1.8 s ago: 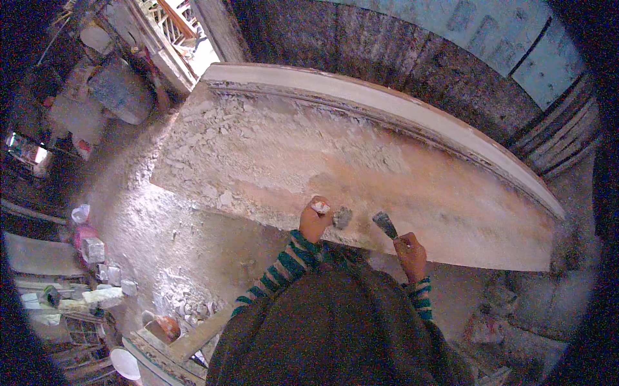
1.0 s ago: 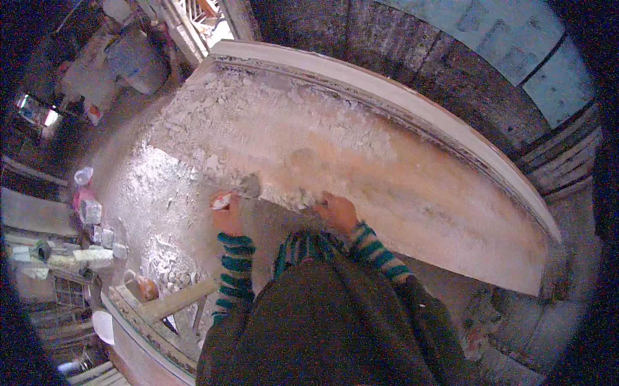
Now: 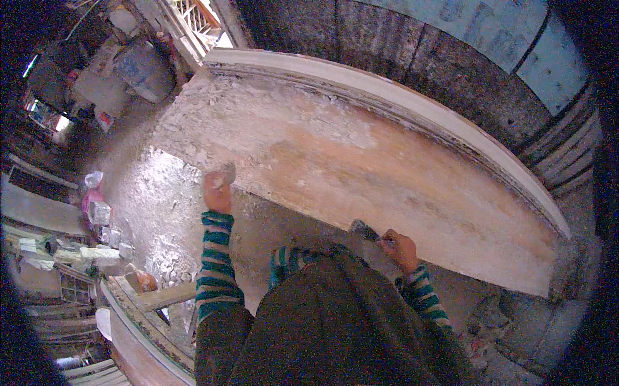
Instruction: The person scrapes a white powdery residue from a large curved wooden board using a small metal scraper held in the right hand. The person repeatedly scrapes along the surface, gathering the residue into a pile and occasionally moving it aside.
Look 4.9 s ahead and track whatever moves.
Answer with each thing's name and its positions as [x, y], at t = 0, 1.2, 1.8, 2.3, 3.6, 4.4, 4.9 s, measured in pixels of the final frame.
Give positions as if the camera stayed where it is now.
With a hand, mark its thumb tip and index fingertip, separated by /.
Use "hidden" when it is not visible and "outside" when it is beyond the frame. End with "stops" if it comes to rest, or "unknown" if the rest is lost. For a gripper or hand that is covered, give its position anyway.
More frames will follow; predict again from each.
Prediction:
dark metal scraper: [369, 234] [363, 234] [311, 173] [359, 233] [352, 221] [342, 218] [335, 216]
plaster-coated scraper with white handle: [225, 176] [222, 174] [273, 215] [238, 179] [251, 201] stops
left hand: [225, 177]/[220, 175] [221, 176]/[217, 175] [269, 214]/[265, 211] [234, 182]/[230, 179] [246, 204]/[243, 203] stops
right hand: [380, 242]/[386, 240] [371, 242]/[379, 241] [322, 179]/[334, 177] [367, 243]/[372, 237] [362, 230]/[369, 226] unknown

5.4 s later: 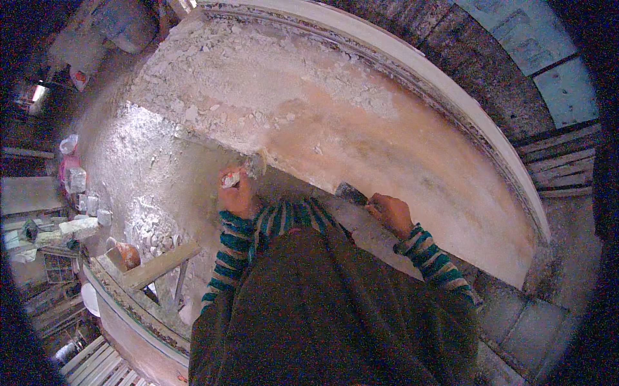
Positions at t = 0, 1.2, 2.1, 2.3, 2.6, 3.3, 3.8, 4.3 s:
dark metal scraper: [357, 197] [345, 190] [320, 177] [292, 168] [293, 164] [306, 171] [300, 169] [295, 163]
plaster-coated scraper with white handle: [249, 170] [251, 168] [237, 175] [231, 183] [235, 190] [244, 190] [242, 193] [238, 196]
left hand: [245, 170]/[239, 170] [248, 169]/[241, 168] [231, 177]/[225, 177] [226, 186]/[219, 187] [227, 193]/[220, 193] [238, 193]/[232, 194] [236, 198]/[230, 198] [232, 199]/[226, 200]
right hand: [366, 207]/[370, 202] [354, 199]/[360, 194] [328, 186]/[335, 181] [305, 180]/[312, 175] [301, 172]/[309, 168] [315, 181]/[321, 175] [312, 178]/[318, 174] [304, 171]/[310, 166]

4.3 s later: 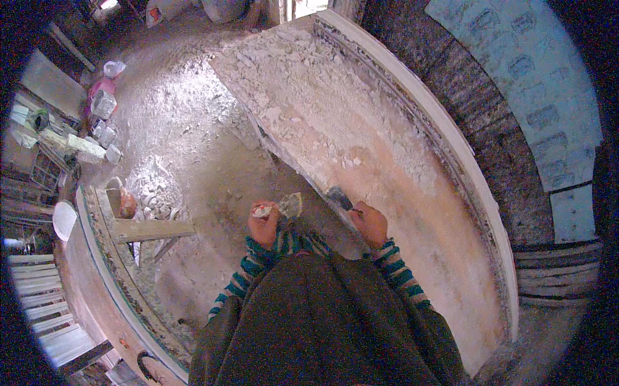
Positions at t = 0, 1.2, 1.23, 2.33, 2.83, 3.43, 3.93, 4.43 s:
dark metal scraper: [343, 201] [334, 194] [329, 190] [379, 211] [403, 215] [366, 203] [365, 139] [384, 204]
plaster-coated scraper with white handle: [282, 207] [292, 208] [291, 208] [283, 103] [305, 140] [304, 143] [335, 169] [293, 101]
left hand: [275, 207]/[269, 205] [285, 208]/[279, 206] [284, 208]/[278, 205] [283, 103]/[282, 96] [305, 138]/[306, 132] [298, 142]/[292, 137] [331, 164]/[329, 158] [289, 98]/[289, 93]
right hand: [349, 210]/[354, 208] [344, 205]/[348, 203] [341, 203]/[345, 200] [378, 227]/[379, 231] [401, 230]/[401, 232] [370, 216]/[373, 215] [370, 148]/[376, 153] [387, 217]/[390, 220]

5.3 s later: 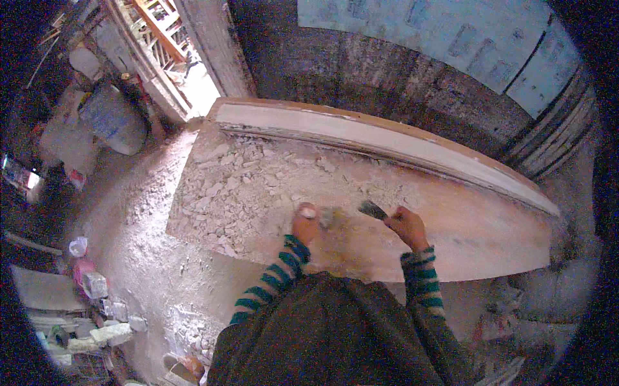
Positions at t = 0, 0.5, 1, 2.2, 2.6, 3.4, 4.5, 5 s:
dark metal scraper: [377, 212] [407, 242] [382, 240] [375, 248] [402, 241] [396, 258] [323, 308] [270, 246]
plaster-coated scraper with white handle: [320, 216] [207, 193] [258, 215] [192, 175] [178, 169] [230, 181] [181, 217] [168, 199]
left hand: [317, 211]/[315, 209] [206, 191]/[203, 189] [254, 211]/[248, 206] [190, 172]/[186, 169] [182, 167]/[177, 160] [225, 173]/[220, 169] [177, 215]/[172, 213] [164, 195]/[162, 195]
right hand: [387, 221]/[396, 221] [414, 252]/[421, 252] [391, 251]/[399, 250] [381, 260]/[389, 259] [404, 255]/[412, 252] [403, 269]/[406, 266] [320, 323]/[330, 319] [269, 257]/[281, 253]

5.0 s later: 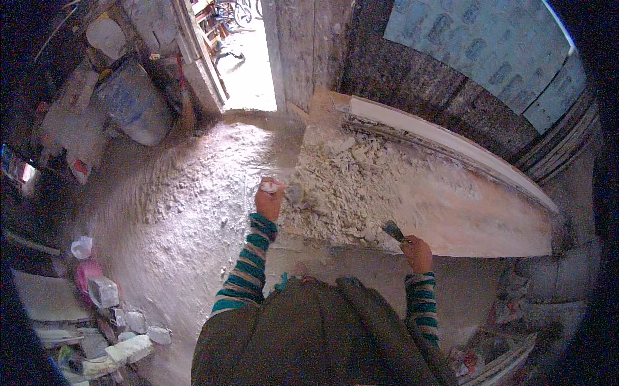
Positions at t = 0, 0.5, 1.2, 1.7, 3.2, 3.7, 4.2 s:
dark metal scraper: [397, 234] [382, 224] [369, 225] [304, 193] [322, 185] [384, 171] [335, 169]
plaster-coated scraper with white handle: [287, 191] [257, 213] [273, 233] [289, 212] [289, 192] [349, 192] [300, 182]
left hand: [281, 185]/[277, 186] [252, 214]/[245, 215] [271, 232]/[264, 235] [284, 211]/[278, 212] [284, 191]/[279, 191] [340, 188]/[338, 188] [295, 182]/[291, 181]
right hand: [400, 244]/[405, 240] [384, 228]/[387, 225] [372, 230]/[374, 222] [315, 199]/[319, 191] [330, 190]/[333, 179] [391, 179]/[395, 172] [346, 176]/[346, 165]

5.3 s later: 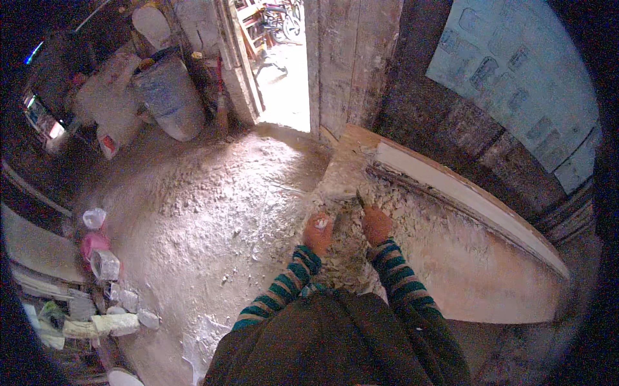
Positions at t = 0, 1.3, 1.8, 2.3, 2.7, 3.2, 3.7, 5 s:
dark metal scraper: [362, 202] [406, 215] [382, 224] [402, 207] [391, 203] [360, 217] [394, 199] [369, 204]
plaster-coated scraper with white handle: [335, 223] [366, 240] [328, 228] [325, 232] [348, 228] [321, 226] [330, 234] [299, 223]
left hand: [330, 221]/[325, 217] [361, 241]/[359, 236] [323, 229]/[319, 227] [316, 237]/[313, 234] [344, 230]/[342, 225] [317, 226]/[313, 224] [323, 234]/[320, 231] [293, 221]/[288, 220]
right hand: [366, 217]/[368, 210] [402, 231]/[408, 222] [375, 242]/[382, 232] [394, 223]/[400, 215] [385, 221]/[392, 211] [357, 235]/[361, 225] [391, 219]/[396, 208] [366, 224]/[368, 213]

